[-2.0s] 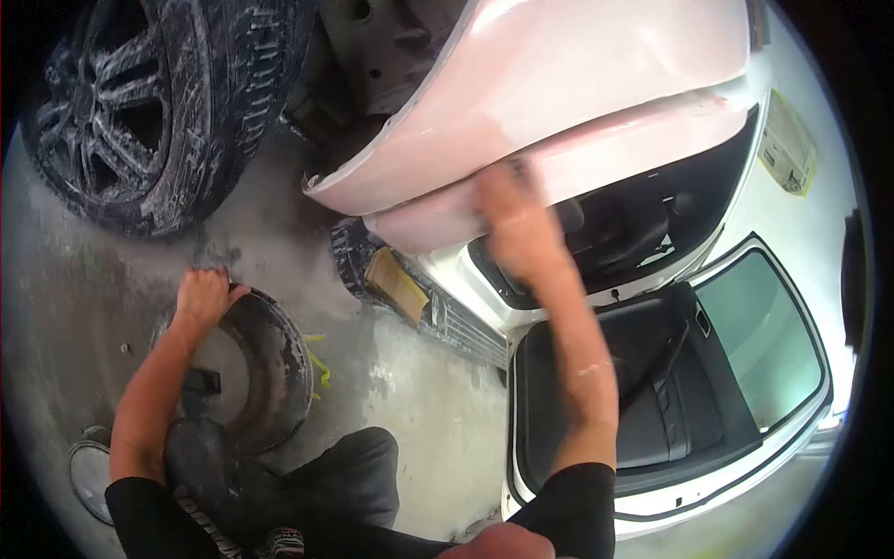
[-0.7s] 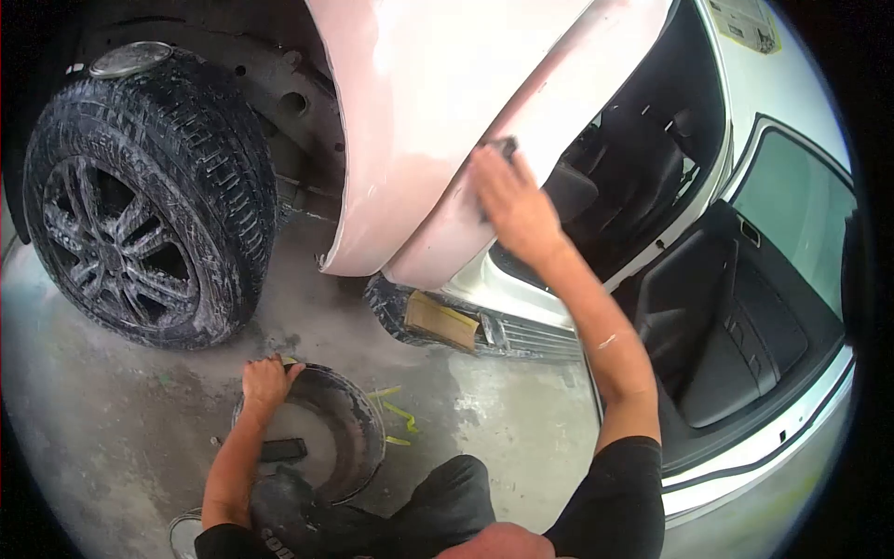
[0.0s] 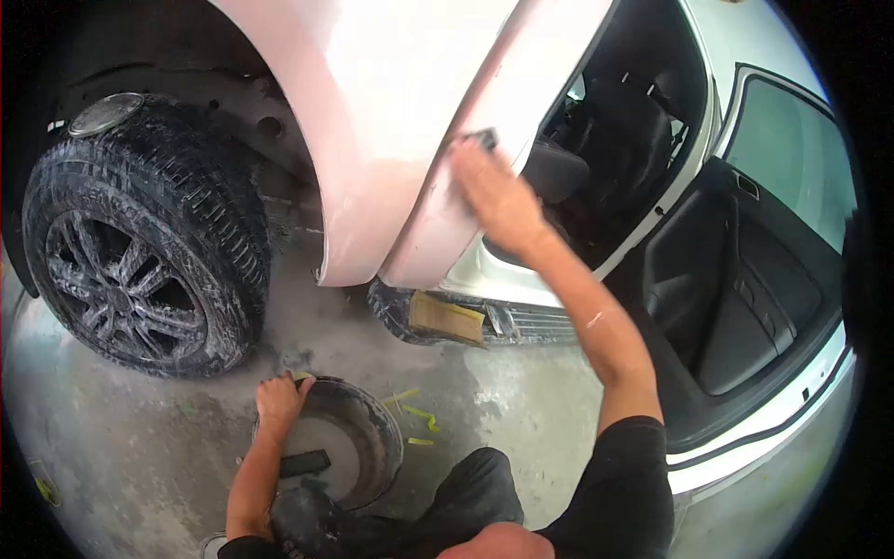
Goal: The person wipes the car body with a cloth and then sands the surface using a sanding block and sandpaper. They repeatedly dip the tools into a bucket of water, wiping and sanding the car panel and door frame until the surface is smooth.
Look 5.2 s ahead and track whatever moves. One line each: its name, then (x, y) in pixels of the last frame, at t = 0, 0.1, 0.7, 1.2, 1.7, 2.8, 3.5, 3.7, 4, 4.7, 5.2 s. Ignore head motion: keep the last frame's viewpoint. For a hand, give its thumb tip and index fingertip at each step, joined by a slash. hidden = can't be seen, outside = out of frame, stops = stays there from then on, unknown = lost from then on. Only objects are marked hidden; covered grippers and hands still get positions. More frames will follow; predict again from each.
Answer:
sanding block wrapped in dark sandpaper: (478, 147) (441, 204) (442, 197) (467, 147) (439, 202) (437, 191) (467, 168) (429, 216) (425, 217) (458, 234) hidden
right hand: (474, 194)/(454, 159) (446, 250)/(421, 225) (447, 243)/(424, 215) (476, 188)/(450, 160) (447, 242)/(419, 220) (450, 214)/(423, 200) (482, 205)/(457, 174) (447, 256)/(422, 232) (436, 256)/(420, 231) (449, 245)/(427, 197) (294, 442)/(285, 431)

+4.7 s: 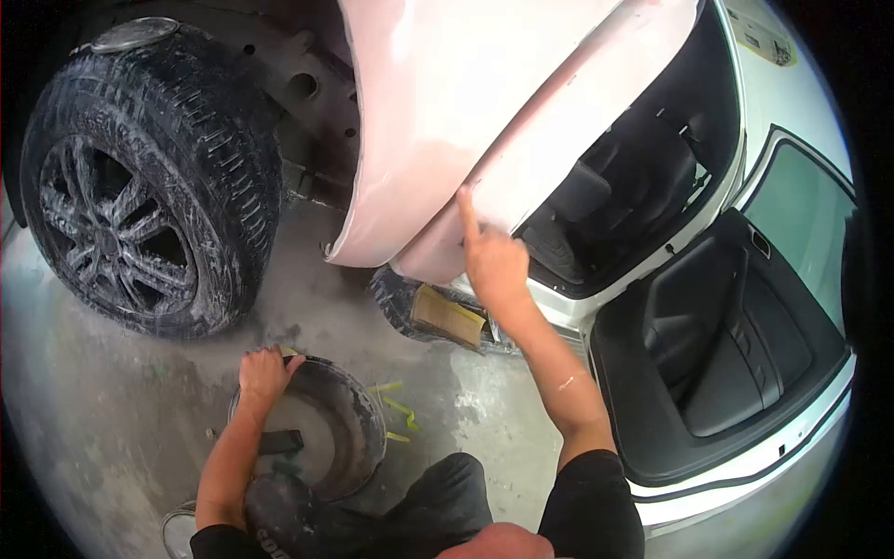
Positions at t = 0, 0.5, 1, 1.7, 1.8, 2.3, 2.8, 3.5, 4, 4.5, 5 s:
sanding block wrapped in dark sandpaper: (492, 235) hidden hidden (548, 130) (528, 150) (550, 137) (568, 130) (534, 166) (569, 145) (523, 177) (496, 195)
right hand: (478, 244)/(468, 190) (271, 422)/(263, 409) (284, 430)/(274, 420) (531, 175)/(518, 133) (510, 194)/(498, 153) (539, 177)/(530, 135) (563, 165)/(540, 123) (516, 199)/(501, 157) (552, 181)/(530, 139) (513, 208)/(490, 173) (489, 226)/(463, 191)

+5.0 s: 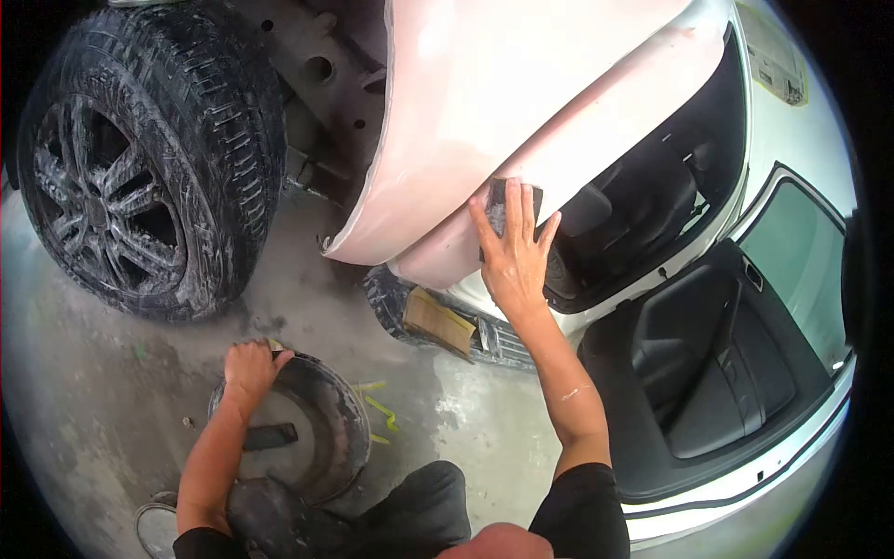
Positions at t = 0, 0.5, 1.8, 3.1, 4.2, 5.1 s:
sanding block wrapped in dark sandpaper: (511, 205) (519, 201) (526, 192) (519, 191) (309, 419) (340, 419)
left hand: (290, 355)/(261, 354) (290, 355)/(261, 355) (288, 355)/(263, 350) (288, 357)/(260, 350) (412, 287)/(422, 249) (517, 232)/(513, 174)
right hand: (500, 236)/(479, 198) (508, 237)/(486, 194) (507, 231)/(499, 191) (490, 226)/(499, 184) (317, 431)/(313, 407) (346, 421)/(338, 406)

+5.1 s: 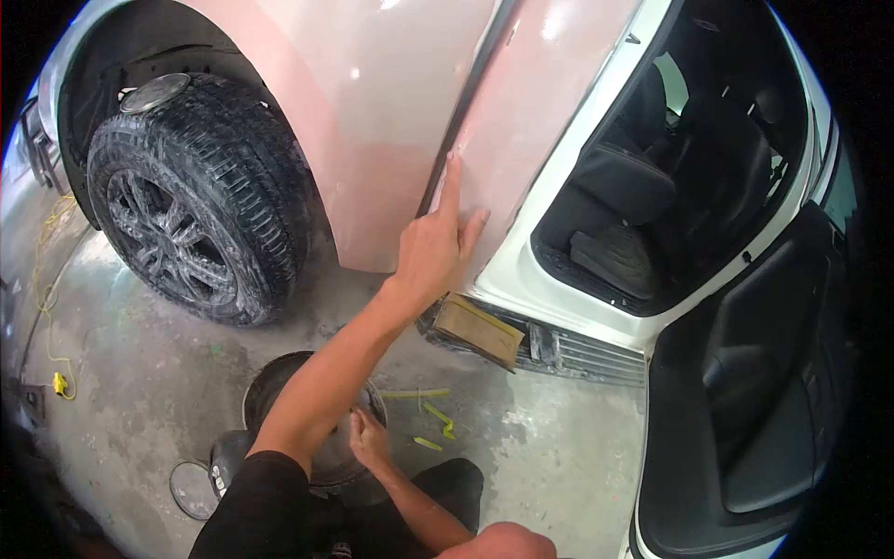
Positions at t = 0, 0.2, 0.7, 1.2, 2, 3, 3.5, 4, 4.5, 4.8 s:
sanding block wrapped in dark sandpaper: (352, 414) (352, 415) (354, 413) (371, 396) (473, 149) (530, 46) (464, 188) (347, 411) (351, 410) (354, 408)
left hand: (477, 220)/(446, 158) (469, 234)/(434, 179) (479, 221)/(439, 163) (433, 283)/(410, 234) (367, 362)/(358, 339) (363, 362)/(355, 339) (368, 360)/(361, 339) (449, 267)/(433, 200) (463, 267)/(423, 230) (425, 291)/(409, 265)
right hand: (354, 415)/(354, 402) (353, 415)/(352, 404) (353, 415)/(353, 404) (370, 404)/(370, 390) (458, 201)/(442, 154) (511, 95)/(497, 42) (458, 241)/(437, 198) (349, 427)/(352, 407) (353, 427)/(354, 418) (350, 427)/(353, 415)

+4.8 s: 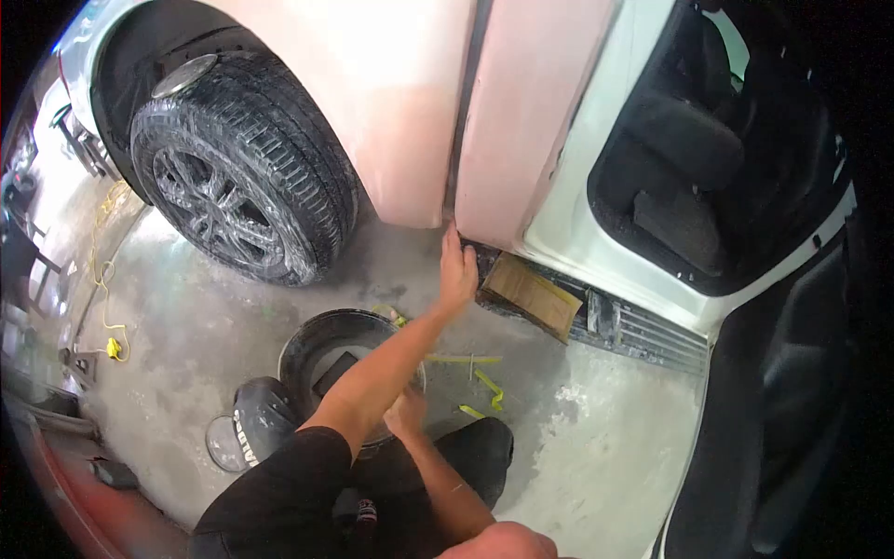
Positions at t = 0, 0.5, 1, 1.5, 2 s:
blue-green cloth: hidden hidden hidden (339, 370) outside
left hand: (471, 248)/(454, 221) (335, 382)/(335, 379) (359, 418)/(360, 413) (355, 369)/(349, 359) unknown

